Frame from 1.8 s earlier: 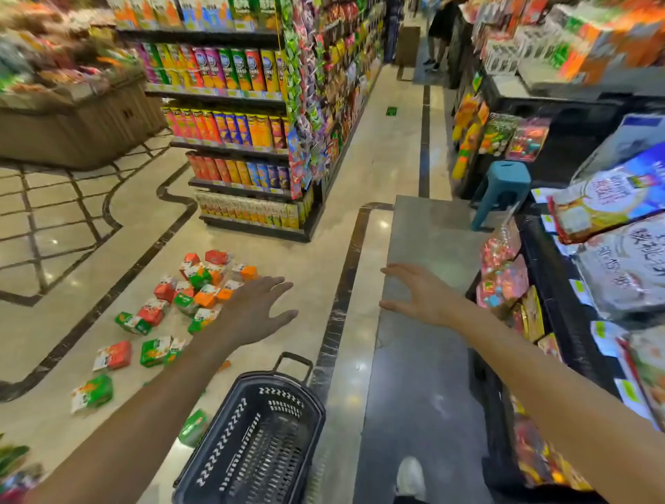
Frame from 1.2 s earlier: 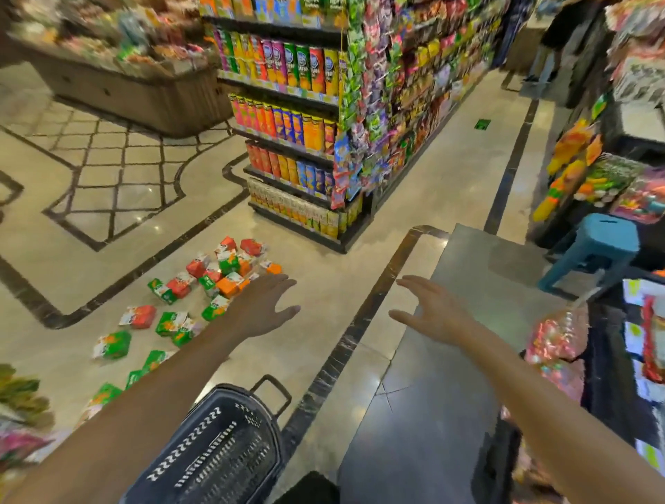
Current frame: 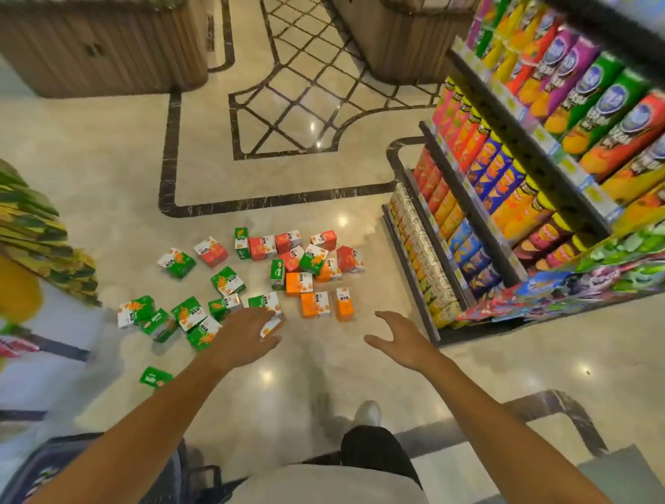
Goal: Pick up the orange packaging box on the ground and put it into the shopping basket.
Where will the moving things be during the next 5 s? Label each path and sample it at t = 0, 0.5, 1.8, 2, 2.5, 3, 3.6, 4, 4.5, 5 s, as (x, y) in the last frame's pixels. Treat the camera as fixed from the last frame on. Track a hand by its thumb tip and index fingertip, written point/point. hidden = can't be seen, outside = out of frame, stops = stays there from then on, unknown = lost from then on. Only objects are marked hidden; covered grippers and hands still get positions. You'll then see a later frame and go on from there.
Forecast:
orange and white snack box: (315, 303) (315, 303) (318, 303) (318, 305) (315, 314) (320, 316) (321, 319) (318, 315) (303, 270) (280, 194)
orange and white snack box: (344, 302) (344, 302) (344, 300) (345, 301) (344, 303) (344, 302) (340, 309) (340, 307) (336, 262) (343, 169)
left hand: (283, 335)/(272, 313) (307, 267)/(294, 261) (317, 314)/(311, 294) (317, 315)/(310, 295) (319, 320)/(305, 308) (322, 321)/(310, 310) (327, 320)/(316, 317) (326, 314)/(309, 315) (309, 271)/(296, 268) (293, 199)/(266, 197)
right hand: (365, 337)/(376, 314) (356, 255)/(368, 240) (339, 303)/(349, 296) (339, 304)/(350, 297) (338, 309)/(348, 299) (337, 306)/(348, 299) (332, 315)/(343, 309) (335, 311)/(344, 305) (332, 267)/(339, 257) (340, 182)/(345, 166)

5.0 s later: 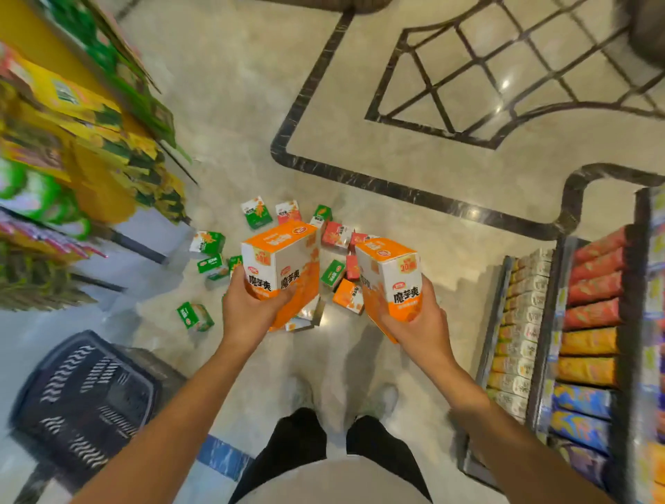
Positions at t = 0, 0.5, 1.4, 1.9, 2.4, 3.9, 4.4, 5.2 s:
orange and white snack box: (282, 272) (113, 425) outside outside (77, 427) (138, 411) (144, 413) (144, 413)
orange and white snack box: (391, 283) (244, 365) outside (25, 388) (113, 393) (153, 390) stops
left hand: (294, 289)/(264, 267) (133, 433)/(85, 420) outside outside (91, 429)/(74, 434) (145, 416)/(146, 413) outside outside
right hand: (374, 300)/(402, 272) (224, 403)/(242, 353) outside (4, 408)/(16, 378) (103, 407)/(109, 384) (149, 403)/(156, 388) (19, 413)/(23, 397) (5, 457)/(45, 412)

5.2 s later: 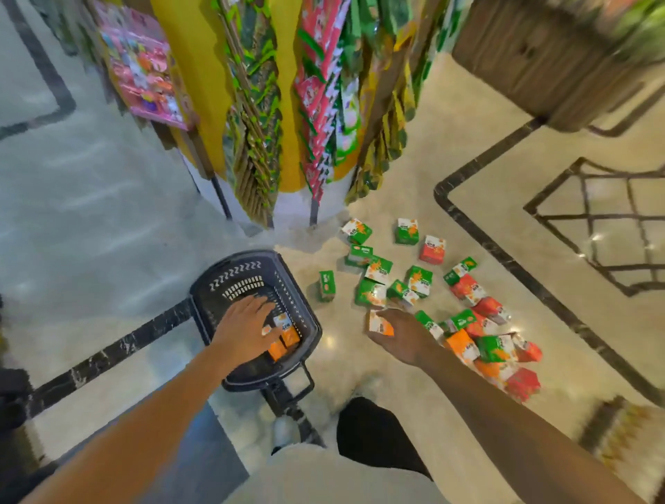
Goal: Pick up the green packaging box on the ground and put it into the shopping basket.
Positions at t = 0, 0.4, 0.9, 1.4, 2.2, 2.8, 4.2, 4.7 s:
green and white snack box: hidden (460, 321) (460, 321) (460, 321) (462, 323) (474, 316) (513, 301) (581, 285)
green and white snack box: (497, 348) (497, 348) (497, 348) (497, 348) (497, 348) (500, 350) (556, 336) outside
left hand: (281, 325)/(272, 300) (421, 347)/(407, 313) (603, 399)/(559, 363) (559, 323)/(548, 307) (464, 337)/(454, 317) (475, 325)/(471, 314) (521, 308)/(509, 293) (597, 294)/(580, 274)
right hand: (368, 332)/(378, 314) (513, 394)/(522, 374) outside (633, 381)/(634, 382) (507, 367)/(509, 370) (508, 353)/(513, 355) (563, 336)/(573, 337) outside

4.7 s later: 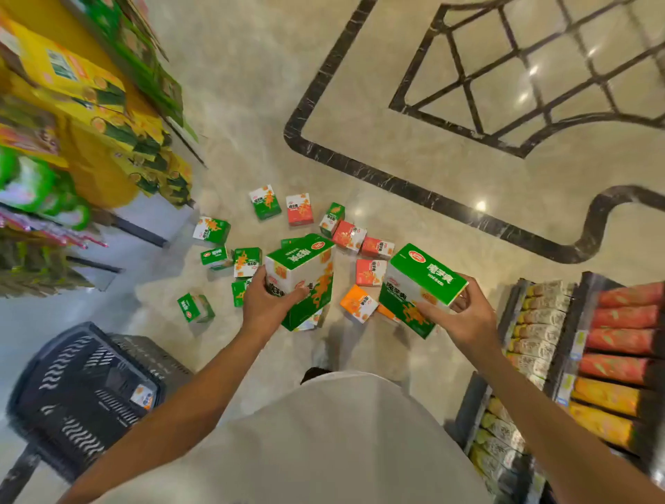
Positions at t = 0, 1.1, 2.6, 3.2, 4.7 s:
green and white snack box: (301, 277) outside outside (107, 390) (121, 381)
green and white snack box: (420, 289) outside (20, 414) (117, 364) (133, 362)
left hand: (308, 290)/(286, 271) outside outside (115, 385)/(105, 391) outside
right hand: (421, 310)/(443, 285) outside (12, 424)/(21, 407) (110, 374)/(118, 359) (12, 406)/(14, 394)

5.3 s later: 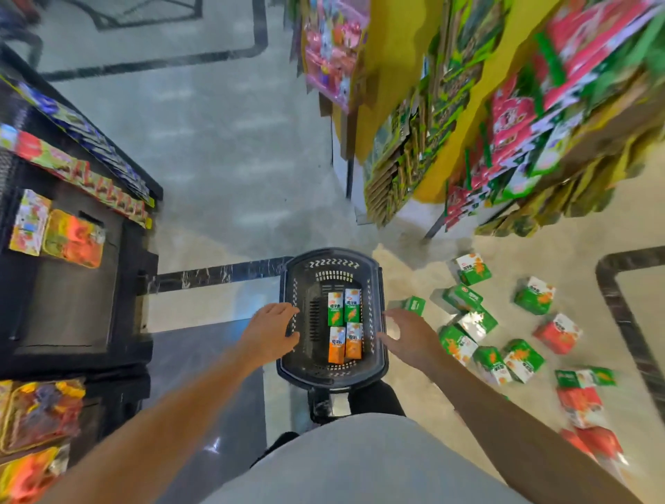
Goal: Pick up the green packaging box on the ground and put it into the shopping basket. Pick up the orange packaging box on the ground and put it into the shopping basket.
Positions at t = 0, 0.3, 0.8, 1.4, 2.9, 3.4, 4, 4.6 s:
orange and white snack box: (541, 468) (541, 468) (541, 468) (541, 468) (541, 475) (538, 473) (553, 475) (552, 470)
left hand: (297, 331)/(296, 306) (279, 378)/(283, 347) (384, 441)/(392, 406) outside (532, 478)/(548, 473) (531, 473)/(558, 475) (549, 484)/(553, 468) (556, 483)/(551, 463)
right hand: (378, 335)/(386, 314) (383, 397)/(397, 372) outside outside outside outside outside outside

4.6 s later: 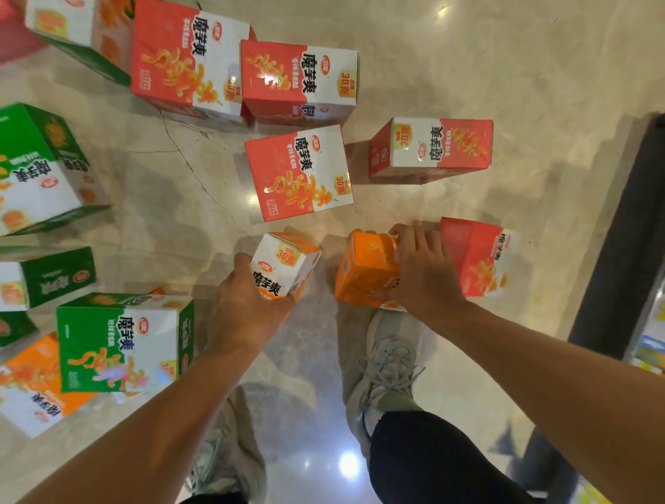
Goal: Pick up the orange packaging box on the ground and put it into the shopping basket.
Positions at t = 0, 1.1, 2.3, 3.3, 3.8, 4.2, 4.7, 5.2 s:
orange and white snack box: (284, 266) hidden hidden hidden hidden hidden outside outside
orange and white snack box: (372, 270) hidden hidden hidden hidden hidden outside outside

